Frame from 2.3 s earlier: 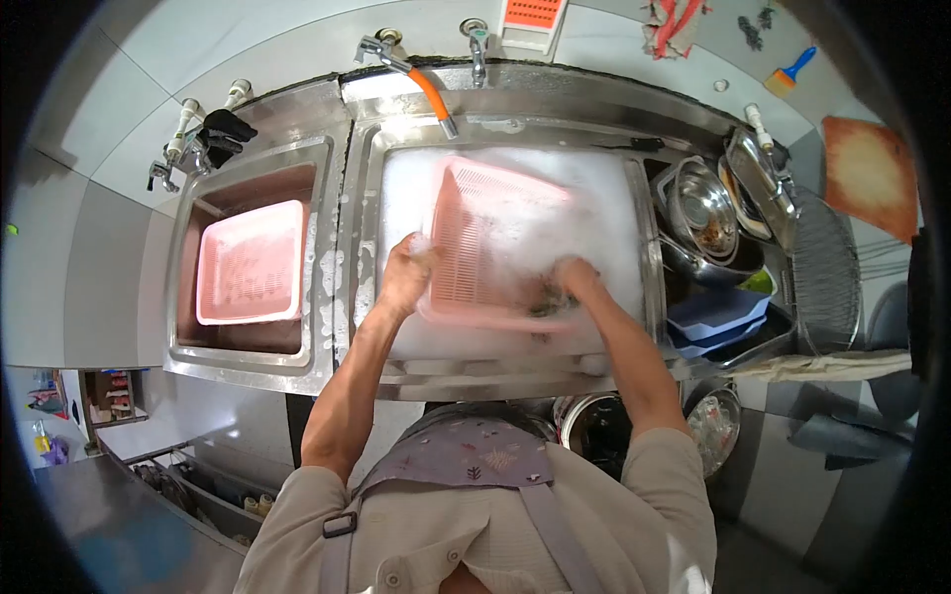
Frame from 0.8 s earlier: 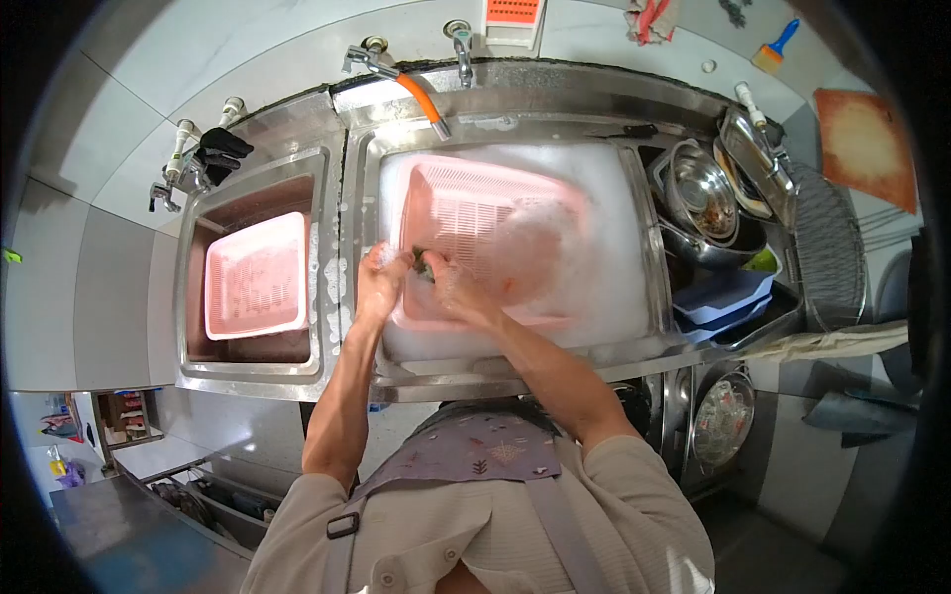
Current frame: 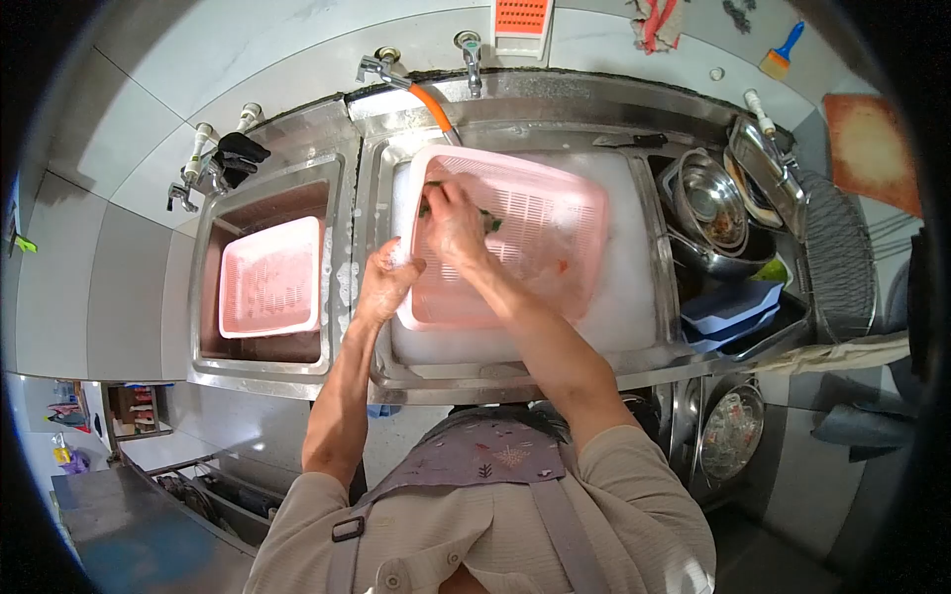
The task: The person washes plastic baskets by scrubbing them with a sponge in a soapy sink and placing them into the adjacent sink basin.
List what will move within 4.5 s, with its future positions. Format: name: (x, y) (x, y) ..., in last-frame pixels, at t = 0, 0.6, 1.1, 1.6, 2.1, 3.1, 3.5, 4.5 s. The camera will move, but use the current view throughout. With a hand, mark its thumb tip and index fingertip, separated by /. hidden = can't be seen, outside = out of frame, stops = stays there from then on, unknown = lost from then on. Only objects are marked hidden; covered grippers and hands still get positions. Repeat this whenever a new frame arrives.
pink slotted plastic basket: (502, 241) (492, 233) (485, 223) (475, 208) (519, 232) (548, 234) (563, 209) (497, 150)
green scouring sponge: (461, 212) (536, 221) (505, 282) (536, 297) hidden hidden hidden hidden
left hand: (420, 264)/(422, 255) (412, 259)/(415, 254) (405, 257)/(404, 256) (365, 259)/(366, 252) (432, 252)/(418, 253) (456, 279)/(455, 283) (501, 300)/(493, 301) (471, 303)/(465, 284)
right hand: (436, 212)/(428, 196) (544, 218)/(543, 209) (513, 277)/(511, 260) (588, 222)/(586, 214) (613, 233)/(618, 228) (621, 212)/(631, 206) (561, 195)/(564, 168) (556, 196)/(575, 167)

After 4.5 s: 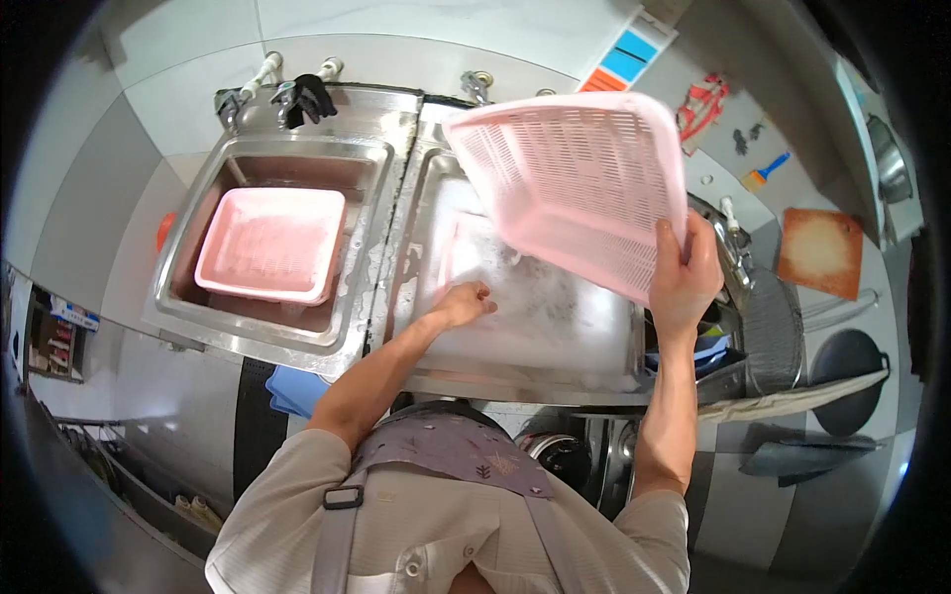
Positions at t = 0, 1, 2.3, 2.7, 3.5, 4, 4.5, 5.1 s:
pink slotted plastic basket: (576, 190) (270, 236) stops
pink slotted plastic basket: (513, 278) (513, 278) (532, 278) (535, 292) (538, 285) (532, 286) (541, 273) (553, 269)
green scouring sponge: hidden hidden (502, 289) (509, 234) (541, 278) (492, 251) (504, 317) (487, 272)
left hand: (494, 308)/(485, 293) (463, 306)/(460, 289) (476, 290)/(461, 285) (482, 298)/(474, 282) (481, 283)/(473, 262) (468, 246)/(466, 251) (485, 246)/(478, 246) (482, 254)/(481, 254)
right hand: (665, 225)/(680, 214) (503, 277)/(517, 254) (499, 288)/(496, 293) (507, 249)/(511, 228) (536, 273)/(546, 273) (482, 252)/(473, 254) (522, 333)/(524, 335) (482, 288)/(476, 275)

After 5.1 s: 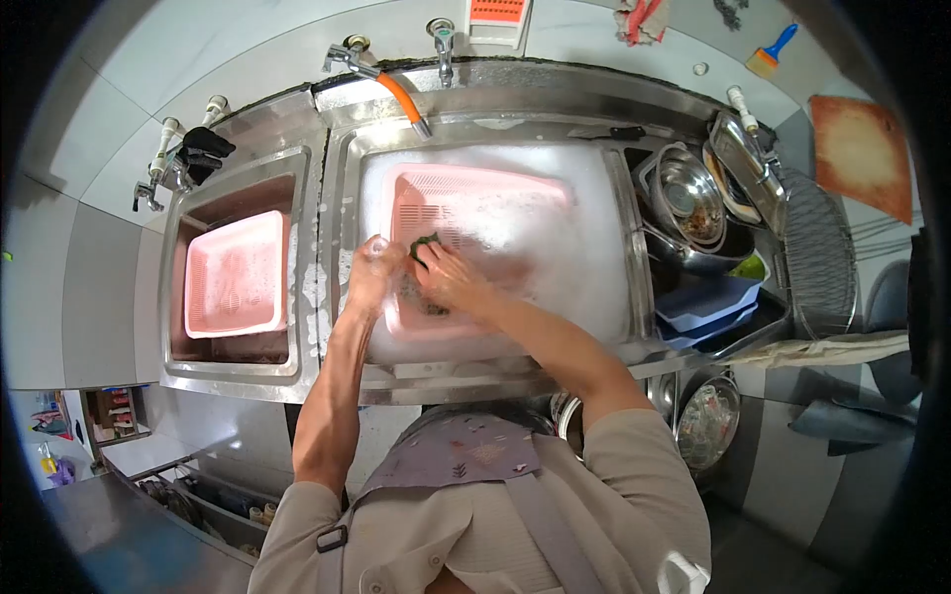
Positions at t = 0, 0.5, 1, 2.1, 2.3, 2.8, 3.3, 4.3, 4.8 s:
pink slotted plastic basket: (478, 249) (463, 253) (465, 232) (443, 191) (459, 214) (480, 232) (509, 210) (510, 232) (520, 217)
green scouring sponge: (426, 258) (515, 244) (418, 278) (560, 283) hidden hidden hidden hidden hidden
left hand: (401, 248)/(403, 247) (390, 255)/(392, 254) (390, 254)/(397, 249) (329, 253)/(333, 255) (364, 251)/(368, 246) (397, 259)/(383, 254) (415, 263)/(414, 262) (411, 271)/(408, 272) (422, 273)/(421, 277)
right hand: (428, 277)/(418, 264) (523, 245)/(513, 216) (405, 297)/(419, 257) (553, 243)/(562, 223) (564, 227)/(576, 222) (563, 237)/(575, 229) (581, 200)/(595, 183) (583, 227)/(594, 218) (595, 210)/(605, 193)

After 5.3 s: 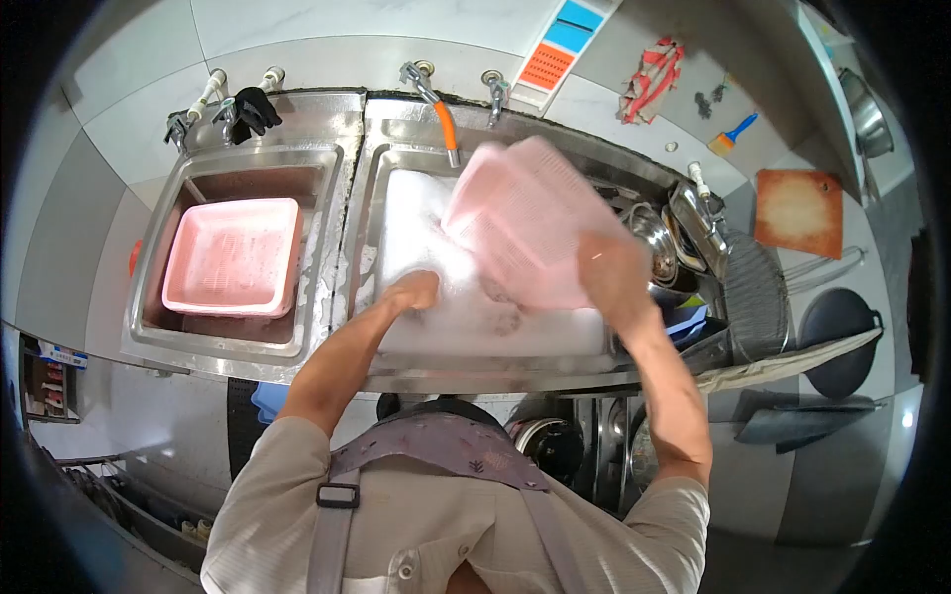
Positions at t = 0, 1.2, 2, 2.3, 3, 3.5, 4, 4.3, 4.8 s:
pink slotted plastic basket: (538, 224) (517, 174) (230, 254) stops
pink slotted plastic basket: hidden hidden hidden (488, 273) (489, 270) (503, 261) (510, 253) (519, 253) (518, 240)
left hand: (428, 298)/(422, 294) (432, 297)/(433, 293) (441, 298)/(445, 282) (438, 293)/(433, 288) (433, 262)/(423, 254) (471, 262)/(465, 266) (489, 255)/(489, 258) (509, 263)/(509, 266) (469, 244)/(472, 248)
right hand: (588, 247)/(589, 249) (611, 218)/(617, 210) (416, 287)/(412, 259) (507, 314)/(512, 297) (497, 311)/(495, 306) (494, 258)/(497, 252) (486, 234)/(482, 242) (505, 237)/(499, 247) (532, 223)/(520, 216)

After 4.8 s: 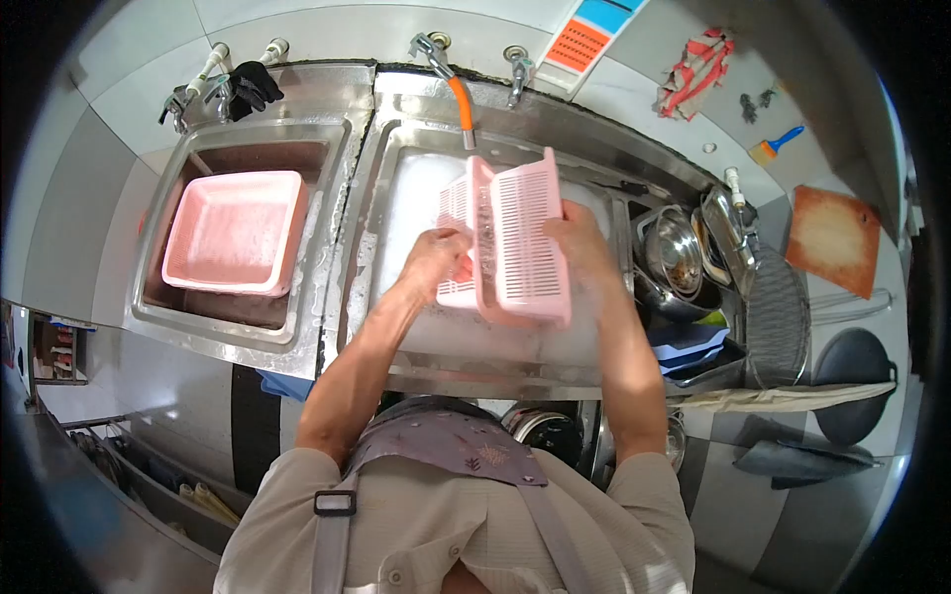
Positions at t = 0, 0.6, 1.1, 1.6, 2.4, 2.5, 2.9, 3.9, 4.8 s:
pink slotted plastic basket: (529, 241) (588, 237) (515, 254) (583, 232) (543, 228) (554, 223) (501, 257) (500, 257) (475, 234)
pink slotted plastic basket: (465, 242) (482, 253) (487, 263) hidden hidden hidden hidden hidden hidden
left hand: (473, 241)/(477, 245) (416, 263)/(412, 258) (437, 290)/(431, 284) (439, 287)/(424, 279) (455, 229)/(438, 209) (456, 226)/(438, 210) (406, 221)/(429, 236) (411, 236)/(416, 219) (397, 232)/(396, 198)
right hand: (546, 223)/(534, 213) (614, 218)/(606, 209) (432, 274)/(446, 256) (620, 206)/(606, 193) (657, 238)/(639, 222) (661, 236)/(643, 220) (495, 313)/(494, 298) (589, 274)/(600, 269) (551, 324)/(550, 317)

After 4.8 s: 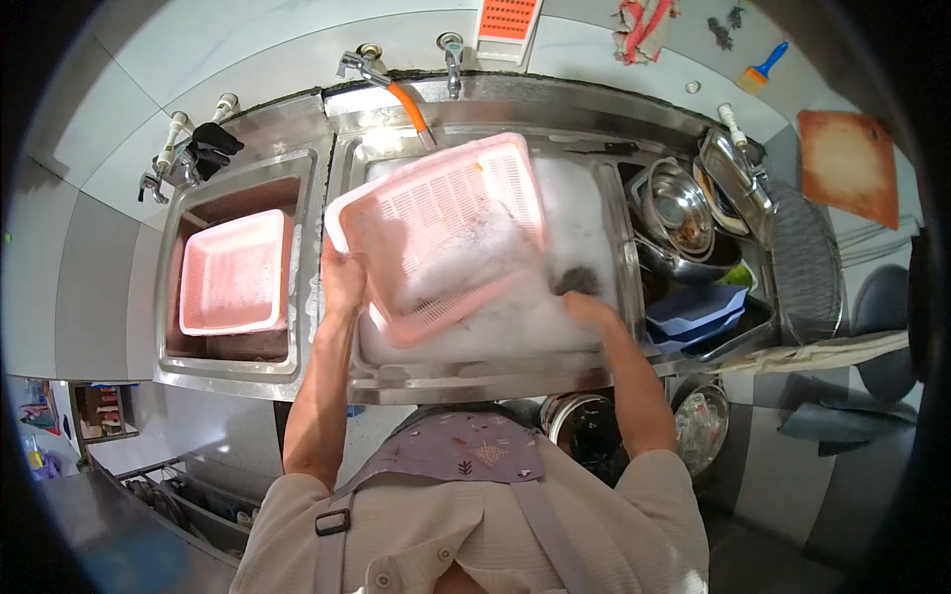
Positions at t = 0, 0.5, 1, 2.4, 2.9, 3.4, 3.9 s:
pink slotted plastic basket: (441, 238) (467, 262) (463, 271) (465, 271) (484, 270) (468, 276) (469, 272)
green scouring sponge: (576, 282) (502, 188) (477, 193) (451, 244) (386, 217) (505, 194) (474, 220)
left hand: (362, 253)/(355, 220) (389, 270)/(385, 239) (388, 276)/(382, 243) (387, 275)/(379, 250) (397, 268)/(387, 241) (389, 279)/(386, 253) (390, 277)/(387, 254)
right hand: (554, 310)/(554, 302) (499, 192)/(494, 182) (486, 197)/(478, 184) (473, 224)/(473, 217) (402, 227)/(399, 210) (517, 198)/(518, 193) (468, 229)/(482, 220)

